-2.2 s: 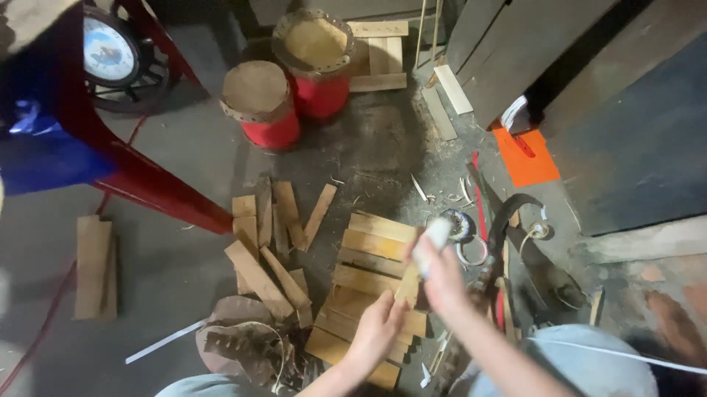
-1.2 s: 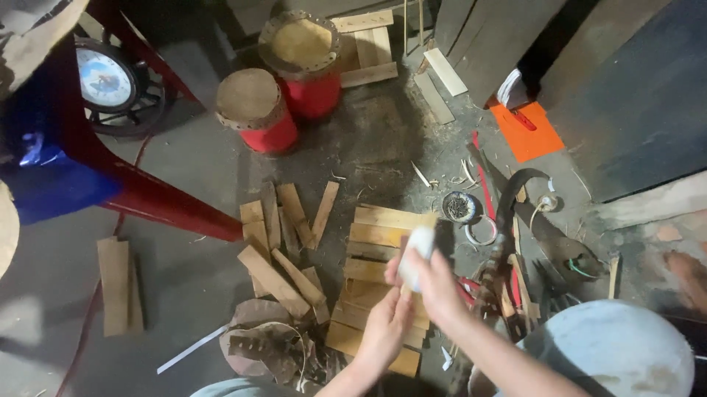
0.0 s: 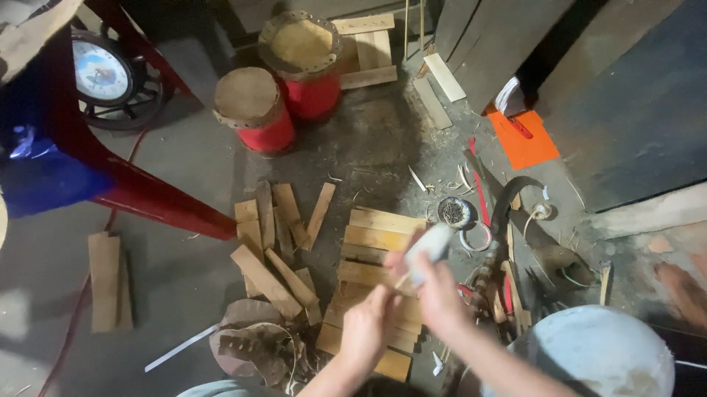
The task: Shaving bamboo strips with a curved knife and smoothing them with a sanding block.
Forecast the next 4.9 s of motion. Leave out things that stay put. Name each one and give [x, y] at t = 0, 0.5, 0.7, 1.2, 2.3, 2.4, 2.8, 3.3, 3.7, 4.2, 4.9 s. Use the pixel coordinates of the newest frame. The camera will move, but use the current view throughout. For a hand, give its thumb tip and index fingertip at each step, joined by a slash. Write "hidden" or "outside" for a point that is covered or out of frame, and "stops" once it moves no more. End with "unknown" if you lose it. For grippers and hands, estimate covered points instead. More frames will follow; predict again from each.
thin pale bamboo strip: [404, 278] [388, 262] [387, 253] [386, 231] [422, 269] [412, 255] [427, 254] [428, 265] [411, 262] [421, 244] [417, 266]
folded white and maroon sandpaper: [429, 249] [415, 271] [401, 297] [452, 230] [441, 229] [423, 249] [474, 210] [455, 220] [433, 238] [412, 260] [428, 248]
left hand: [396, 296]/[393, 293] [371, 296]/[393, 274] [380, 302]/[379, 289] [361, 277]/[370, 283] [406, 300]/[408, 318] [402, 295]/[410, 307] [390, 289]/[401, 303] [403, 305]/[393, 313] [397, 295]/[390, 301] [397, 295]/[390, 284] [400, 299]/[400, 307]
right hand: [415, 256]/[402, 256] [423, 284]/[426, 291] [409, 307]/[404, 294] [446, 237]/[448, 240] [427, 239]/[412, 241] [417, 251]/[400, 259] [466, 214]/[444, 214] [435, 231]/[415, 237] [423, 243]/[405, 242] [407, 260]/[399, 266] [419, 249]/[400, 257]

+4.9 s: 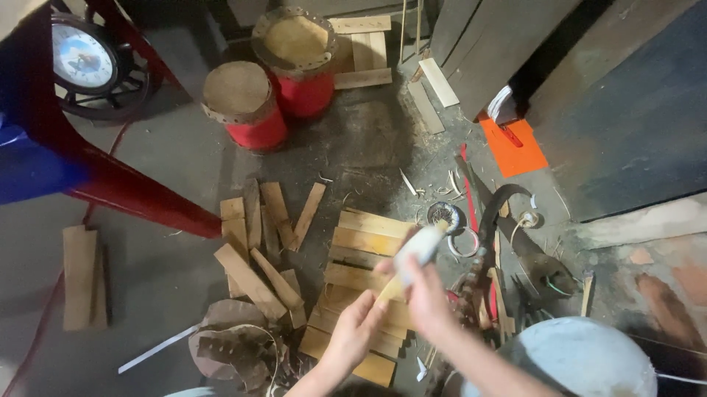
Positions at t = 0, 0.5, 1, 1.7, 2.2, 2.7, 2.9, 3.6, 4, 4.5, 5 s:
folded white and maroon sandpaper: [419, 251] [411, 258] [407, 268] [446, 235] [443, 239] [423, 241] [422, 244] [460, 223] [456, 229] [422, 249] [409, 260]
left hand: [388, 302]/[387, 310] [389, 300]/[384, 316] [391, 304]/[378, 320] [392, 307]/[382, 322] [376, 300]/[381, 287] [380, 297]/[377, 288] [388, 300]/[378, 307] [387, 308]/[372, 318] [388, 308]/[373, 314] [388, 304]/[375, 308] [389, 305]/[377, 308]
right hand: [410, 253]/[389, 260] [406, 256]/[388, 258] [418, 249]/[404, 251] [450, 227]/[433, 232] [447, 231]/[425, 235] [420, 245]/[407, 255] [419, 245]/[406, 245] [447, 222]/[439, 219] [446, 230]/[438, 225] [421, 246]/[407, 245] [413, 254]/[403, 262]

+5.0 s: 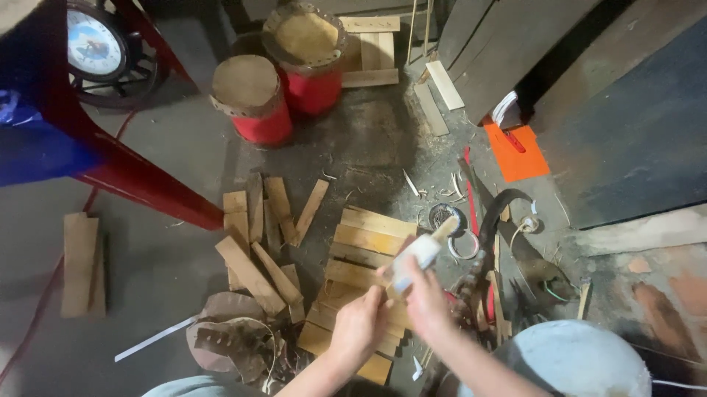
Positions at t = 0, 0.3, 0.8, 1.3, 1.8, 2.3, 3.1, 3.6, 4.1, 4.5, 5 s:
thin pale bamboo strip: [419, 259] [421, 257] [426, 249] [416, 270] [424, 268] [418, 262] [403, 259] [414, 270] [382, 233] [406, 244] [406, 257]
folded white and maroon sandpaper: [414, 259] [422, 254] [425, 248] [440, 237] [469, 228] [522, 211] [401, 259] [437, 233] [420, 247] [399, 260] [406, 255]
left hand: [391, 303]/[379, 306] [390, 304]/[376, 308] [379, 306]/[372, 307] [390, 301]/[379, 317] [390, 301]/[386, 310] [376, 300]/[376, 311] [368, 258]/[363, 246] [398, 299]/[398, 316] [369, 275]/[382, 283] [384, 285]/[386, 275] [393, 293]/[391, 281]
right hand: [419, 253]/[407, 260] [423, 247]/[412, 248] [423, 246]/[415, 240] [430, 240]/[411, 248] [458, 228]/[441, 227] [519, 207]/[507, 203] [393, 258]/[396, 274] [439, 232]/[428, 228] [427, 245]/[418, 243] [395, 260]/[384, 256] [407, 252]/[400, 255]

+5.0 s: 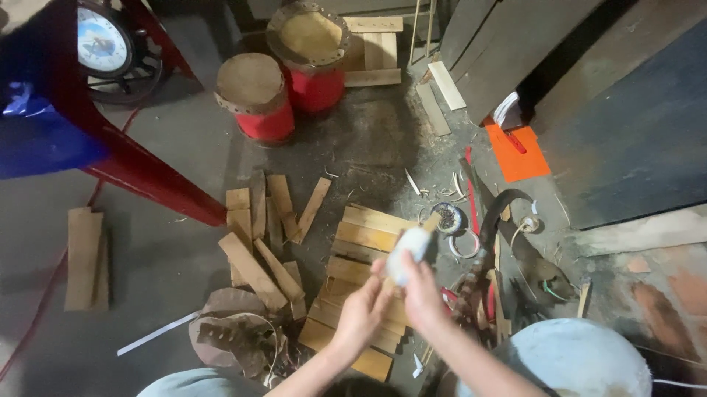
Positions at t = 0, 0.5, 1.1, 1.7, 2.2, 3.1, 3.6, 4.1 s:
thin pale bamboo strip: [408, 255] [398, 237] [400, 237] [420, 261] [396, 265] [362, 221] [359, 250] [367, 251]
folded white and maroon sandpaper: [408, 253] [436, 238] [440, 236] [494, 219] [420, 246] [430, 256] [442, 275] [442, 275]
curved knife with long handle: [488, 230] [488, 230] [488, 230] [488, 230] [488, 230] [488, 230] [496, 225] [502, 159]
left hand: [394, 290]/[392, 278] [371, 271]/[377, 288] [360, 267]/[380, 283] [387, 296]/[384, 306] [389, 289]/[384, 299] [336, 256]/[338, 245] [337, 260]/[337, 259] [340, 259]/[347, 258]
right hand: [408, 250]/[402, 253] [435, 239]/[420, 242] [439, 236]/[426, 237] [484, 214]/[472, 215] [417, 244]/[412, 249] [445, 253]/[459, 261] [468, 263]/[470, 261] [500, 268]/[475, 268]

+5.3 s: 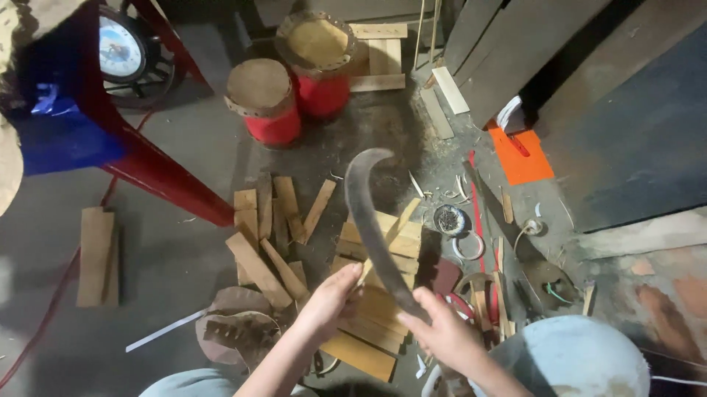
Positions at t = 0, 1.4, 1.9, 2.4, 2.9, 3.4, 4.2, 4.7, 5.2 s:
thin pale bamboo strip: [388, 239] [394, 262] [398, 258] [391, 277] [375, 287] [393, 282] [381, 270] stops
curved knife with long handle: [371, 237] [394, 235] [346, 254] [376, 244] [354, 253] [342, 259] [369, 245] [334, 264] [374, 240]
left hand: [360, 265]/[358, 286] [360, 285]/[349, 305] [360, 279]/[349, 301] [353, 296]/[341, 315] [338, 306]/[324, 326] [353, 297]/[340, 319] [344, 291]/[338, 314] [356, 288]/[352, 311] [355, 292]/[343, 315]
right hand: [403, 319]/[406, 314] [419, 304]/[422, 312] [392, 328]/[388, 323] [417, 322]/[413, 321] [406, 332]/[412, 336] [392, 339]/[391, 337] [413, 323]/[399, 306] [393, 342]/[393, 343] [417, 322]/[405, 306]

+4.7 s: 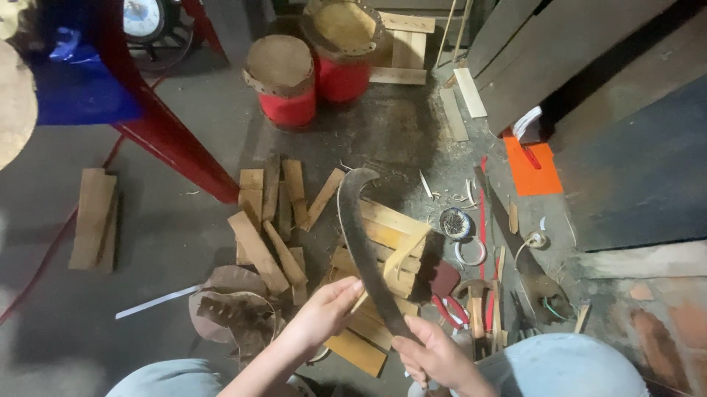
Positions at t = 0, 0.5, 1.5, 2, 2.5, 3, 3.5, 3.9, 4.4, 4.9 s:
thin pale bamboo strip: [392, 265] [392, 270] [385, 269] [391, 263] [391, 280] [389, 258] [384, 271] [396, 265] [393, 273] [395, 268]
curved knife with long handle: [361, 254] [403, 235] [401, 235] [388, 243] [465, 222] [355, 262] [395, 241] [381, 250] [411, 236] [377, 249]
right hand: [394, 339]/[393, 341] [420, 322]/[409, 304] [417, 319]/[416, 322] [408, 327]/[408, 331] [453, 289]/[460, 304] [384, 343]/[383, 345] [408, 322]/[404, 320] [405, 332]/[406, 340] [422, 319]/[422, 323] [401, 329]/[401, 335]

